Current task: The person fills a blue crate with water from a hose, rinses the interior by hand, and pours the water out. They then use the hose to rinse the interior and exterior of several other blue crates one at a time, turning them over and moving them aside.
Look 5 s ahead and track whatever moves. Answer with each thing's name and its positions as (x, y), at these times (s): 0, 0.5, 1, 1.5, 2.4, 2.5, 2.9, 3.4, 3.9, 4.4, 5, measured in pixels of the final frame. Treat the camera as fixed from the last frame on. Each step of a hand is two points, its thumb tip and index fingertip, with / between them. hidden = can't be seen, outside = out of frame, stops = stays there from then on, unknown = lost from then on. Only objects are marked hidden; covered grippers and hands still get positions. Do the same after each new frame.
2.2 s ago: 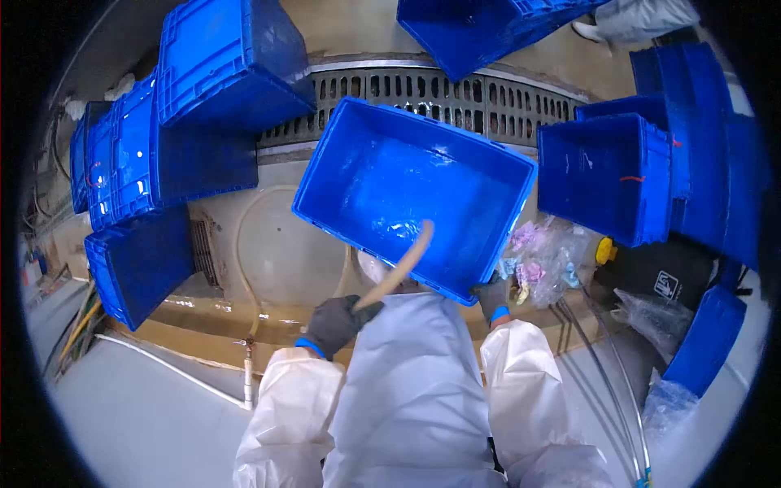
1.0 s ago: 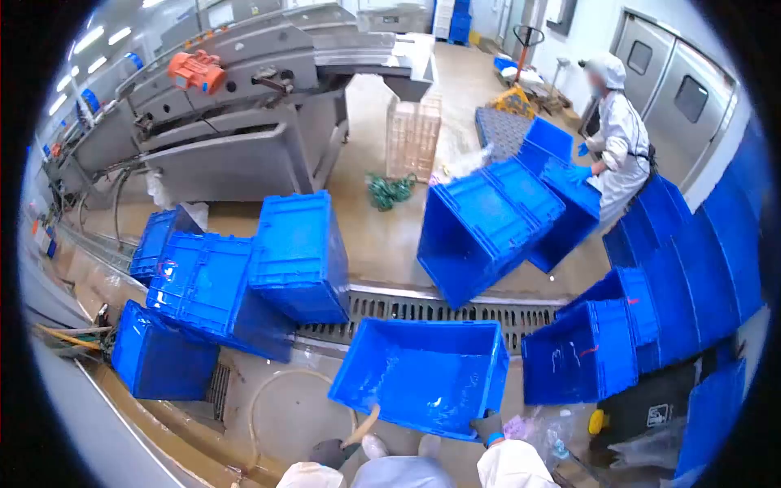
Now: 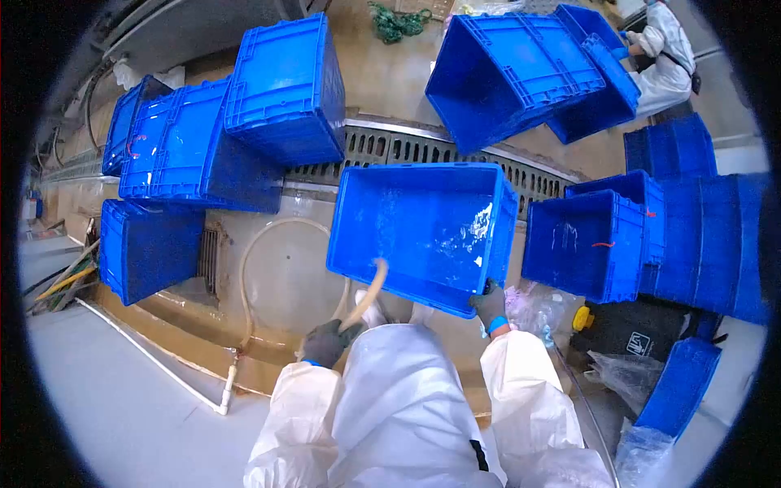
beige rubber hose: (364, 303) (381, 311) (297, 339) (332, 356) (450, 385) (464, 379) (527, 302) (504, 234) (541, 243) (410, 196) (211, 253)
blue plastic crate: (421, 237) (422, 221) (408, 190) (373, 217) (373, 217) (373, 217) (373, 217) (373, 217) (373, 217) (373, 217) (367, 210)
left hand: (358, 328)/(344, 331) (372, 334)/(357, 335) (286, 392)/(279, 397) (324, 406)/(308, 403) (404, 423)/(387, 406) (421, 420)/(403, 402) (512, 349)/(488, 335) (517, 260)/(492, 256) (533, 280)/(509, 277) (415, 253)/(390, 236) (211, 284)/(225, 282)
right hand: (470, 299)/(476, 282) (484, 277)/(487, 264) (416, 266)/(426, 238) (376, 273)/(363, 266) (499, 297)/(493, 300) (509, 293)/(502, 295) (532, 208)/(520, 205) (479, 171)/(470, 170) (518, 181)/(506, 181) (384, 101)/(374, 107) (382, 289)/(393, 267)

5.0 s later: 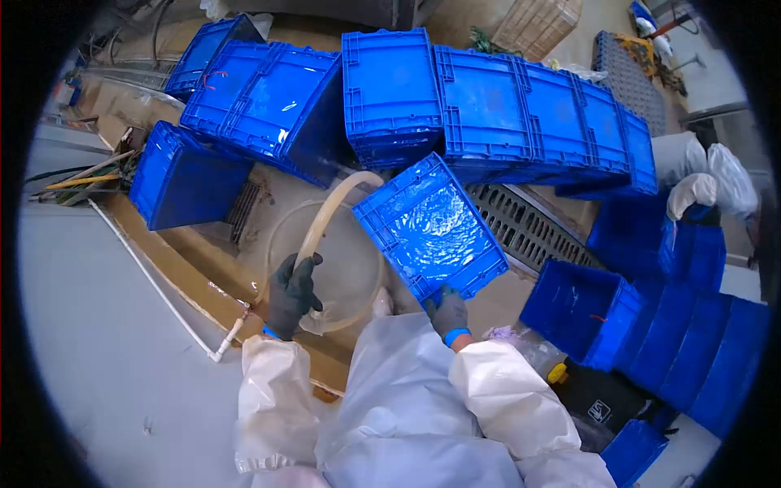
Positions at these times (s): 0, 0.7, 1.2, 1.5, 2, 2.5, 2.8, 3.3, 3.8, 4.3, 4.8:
beige rubber hose: (315, 232) (282, 233) (292, 249) (275, 260) (288, 266) (312, 269) (322, 272) (384, 261) (436, 250) (418, 264) (371, 285)
blue plastic crate: (430, 229) (430, 231) (428, 237) (397, 261) (413, 252) (475, 276) (520, 298) (561, 317) (579, 305) stops
blue plastic crate: (481, 112) (481, 112) (481, 112) (481, 112) (481, 112) (481, 112) (481, 112) (481, 112) (481, 112) (476, 108) (472, 164)
left hand: (310, 260)/(318, 260) (278, 275)/(281, 270) (282, 286)/(288, 287) (264, 298)/(274, 300) (275, 309)/(282, 311) (293, 312)/(299, 312) (300, 316)/(305, 315) (368, 303)/(365, 302) (428, 291)/(422, 288) (416, 321)/(408, 318) (358, 348)/(353, 341)
right hand: (428, 300)/(441, 285) (410, 296)/(424, 280) (410, 295)/(419, 286) (372, 321)/(382, 308) (399, 305)/(405, 299) (468, 332)/(474, 326) (493, 337)/(505, 337) (553, 336)/(563, 345) (567, 281)/(580, 278) (486, 145)/(482, 152) (473, 214)/(467, 213)

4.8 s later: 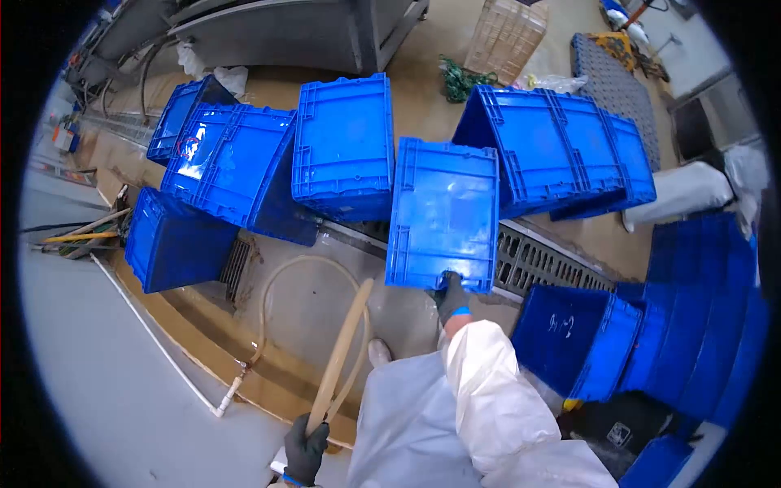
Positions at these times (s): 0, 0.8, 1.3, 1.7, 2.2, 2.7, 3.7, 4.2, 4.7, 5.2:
beige rubber hose: (334, 366) (431, 450) (463, 466) (505, 451) (506, 437) (532, 380) (466, 431) (335, 465) (338, 447) (324, 420)
blue plastic crate: (444, 216) (430, 327) stops
left hand: (324, 427)/(320, 419) (398, 484)/(392, 468) outside/(441, 484) (496, 481)/(484, 468) (501, 472)/(489, 461) (535, 426)/(522, 409) (446, 472)/(437, 453) (329, 483)/(320, 472) (326, 464)/(320, 457) (311, 451)/(301, 441)
right hand: (450, 270)/(444, 269) (488, 390)/(488, 372) (495, 414)/(488, 406) (543, 391)/(533, 393) (532, 377)/(523, 371) (534, 309)/(531, 304) (503, 366)/(496, 355) (348, 443)/(348, 443) (352, 429)/(350, 428) (420, 380)/(411, 374)

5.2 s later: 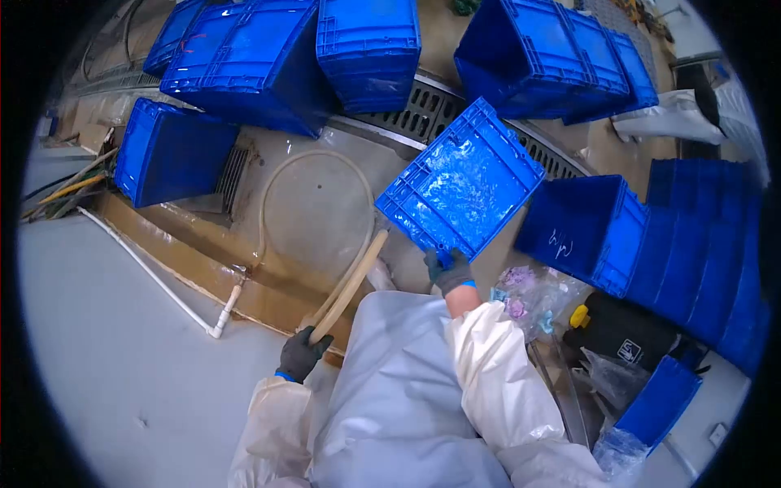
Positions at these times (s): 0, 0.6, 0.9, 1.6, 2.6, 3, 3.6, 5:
beige rubber hose: (345, 296) (371, 285) (384, 260) (497, 243) (508, 163) (488, 163) (486, 145) (387, 196)
blue plastic crate: (460, 183) (485, 177) (488, 176) (531, 199) (534, 189) (522, 187) (521, 180) (534, 190)
left hand: (331, 340)/(316, 332) (353, 318)/(342, 315) (374, 292)/(358, 287) (501, 254)/(479, 256) (503, 178)/(483, 182) (483, 176)/(466, 179) (485, 164)/(467, 168) (384, 226)/(375, 230)
right hand: (451, 245)/(439, 241) (484, 225)/(512, 218) (460, 205)/(483, 181) (572, 234)/(580, 212) (567, 233)/(575, 215) (562, 234)/(569, 217) (552, 230)/(561, 211) (479, 248)/(489, 231)

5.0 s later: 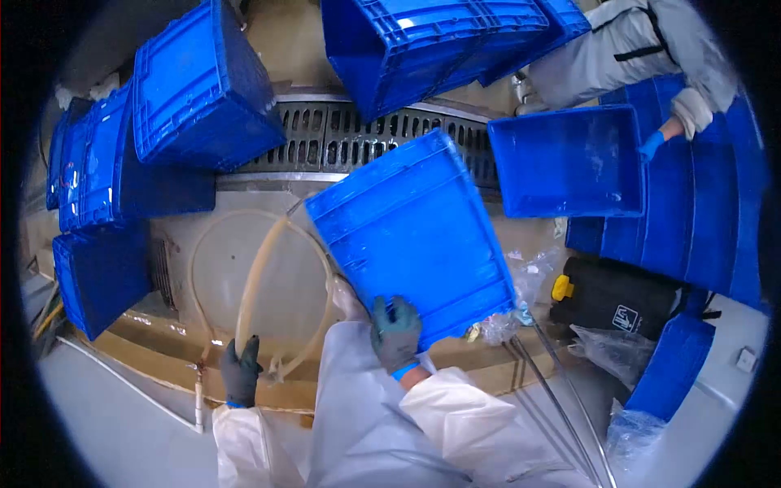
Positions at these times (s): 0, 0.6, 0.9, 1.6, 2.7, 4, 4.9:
beige rubber hose: (249, 299) (256, 291) (261, 290) (312, 257) (268, 322) (434, 379) (601, 282)
blue plastic crate: (412, 242) (457, 216) (499, 208) (581, 177) stops
left hand: (253, 339)/(251, 340) (250, 348)/(243, 352) (256, 347)/(249, 350) (318, 316)/(303, 332) (296, 387)/(289, 388) (429, 426)/(394, 425) (591, 345)/(562, 343)
right hand: (376, 321)/(380, 299) (442, 283)/(448, 269) (517, 261)/(523, 250) (419, 44)/(445, 19) (426, 38)/(445, 10) (458, 307)/(452, 279) (620, 161)/(607, 158)

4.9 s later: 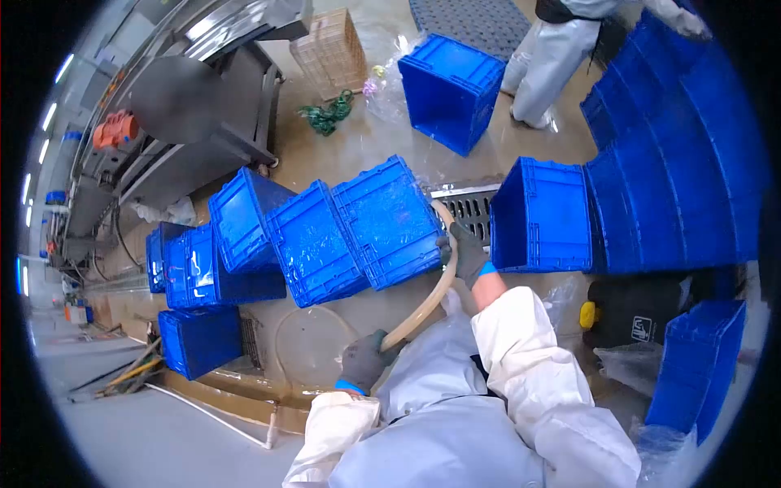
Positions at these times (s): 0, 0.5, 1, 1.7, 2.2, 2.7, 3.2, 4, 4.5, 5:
beige rubber hose: (423, 311) (458, 296) (456, 268) (430, 270) (427, 289) (425, 344) (376, 382) (361, 389) (365, 352) (364, 350)
left hand: (402, 345)/(387, 344) (435, 320)/(420, 321) (436, 297)/(421, 298) (415, 310)/(401, 312) (409, 327)/(398, 329) (400, 377)/(392, 374) (369, 413)/(363, 412) (357, 421)/(352, 419) (369, 386)/(365, 386) (366, 389)/(363, 393)
right hand: (452, 225)/(445, 227) (471, 238)/(461, 238) (466, 204)/(459, 204) (436, 198)/(431, 197) (429, 220)/(429, 213) (430, 278)/(429, 274) (361, 322)/(361, 312) (345, 337)/(347, 330) (366, 315)/(367, 313) (367, 277)/(373, 250)

